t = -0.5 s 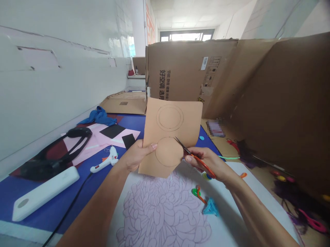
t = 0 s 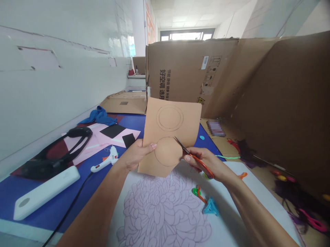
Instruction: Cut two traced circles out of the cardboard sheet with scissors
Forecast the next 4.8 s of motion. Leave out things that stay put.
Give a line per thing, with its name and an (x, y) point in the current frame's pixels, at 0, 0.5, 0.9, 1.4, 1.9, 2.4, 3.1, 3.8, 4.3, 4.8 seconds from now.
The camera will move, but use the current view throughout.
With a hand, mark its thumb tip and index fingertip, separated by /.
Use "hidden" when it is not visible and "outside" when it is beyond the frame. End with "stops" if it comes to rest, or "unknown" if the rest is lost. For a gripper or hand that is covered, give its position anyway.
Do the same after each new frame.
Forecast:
tan cardboard sheet with traced circles: (169, 136) (168, 136) (168, 136) (169, 137) (169, 136) (177, 122) (169, 126) stops
red-handled scissors: (191, 156) (191, 155) (191, 155) (190, 156) (190, 154) (190, 146) (178, 155) (180, 154) stops
left hand: (159, 145)/(162, 144) (159, 146)/(162, 144) (159, 145)/(161, 144) (159, 146)/(161, 144) (154, 138)/(158, 139) (172, 155)/(171, 143) (164, 144)/(159, 141) (162, 145)/(156, 141) (163, 144)/(157, 141) (163, 145)/(159, 141)
right hand: (183, 157)/(188, 164) (181, 155)/(190, 163) (181, 156)/(189, 164) (182, 158)/(186, 165) (181, 155)/(189, 164) (182, 142)/(183, 153) (168, 151)/(169, 159) (170, 151)/(173, 161) stops

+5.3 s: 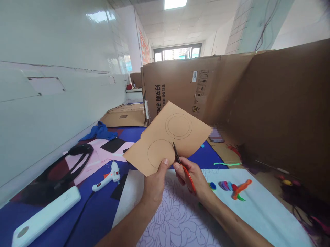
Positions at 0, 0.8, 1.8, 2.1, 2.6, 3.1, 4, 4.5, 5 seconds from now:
left hand: (165, 157)/(161, 153) (166, 158)/(160, 151) (167, 158)/(161, 152) (167, 157)/(160, 150) (167, 156)/(162, 150) (164, 156)/(154, 148) (165, 156)/(155, 148) stops

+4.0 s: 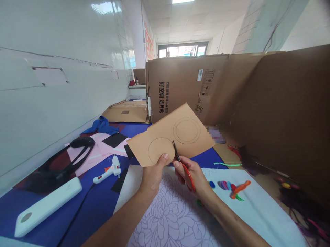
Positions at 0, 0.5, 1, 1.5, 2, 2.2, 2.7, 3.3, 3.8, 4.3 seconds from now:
left hand: (166, 152)/(157, 144) (167, 153)/(157, 144) (167, 153)/(159, 144) (168, 153)/(160, 144) (169, 154)/(161, 144) (168, 153)/(161, 145) (168, 154)/(161, 142) (169, 154)/(163, 144) (168, 153)/(159, 143) (167, 153)/(159, 142)

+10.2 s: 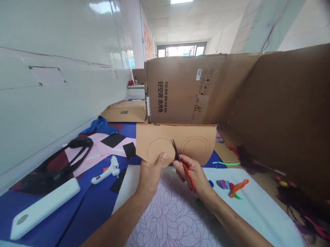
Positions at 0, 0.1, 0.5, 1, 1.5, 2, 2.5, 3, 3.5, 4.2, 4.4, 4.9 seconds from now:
left hand: (166, 152)/(159, 144) (166, 152)/(159, 143) (167, 152)/(160, 143) (167, 152)/(160, 143) (168, 153)/(161, 142) (167, 153)/(160, 141) (167, 153)/(161, 141) (168, 153)/(161, 141) (167, 152)/(166, 146) (167, 154)/(163, 147) stops

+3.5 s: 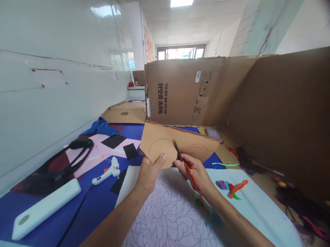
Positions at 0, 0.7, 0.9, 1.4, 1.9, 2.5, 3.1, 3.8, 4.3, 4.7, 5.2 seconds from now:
right hand: (172, 162)/(175, 166) (170, 165)/(170, 167) (171, 163)/(170, 167) (170, 164)/(170, 168) (171, 163)/(169, 164) (171, 164)/(171, 166) (171, 163)/(172, 167) stops

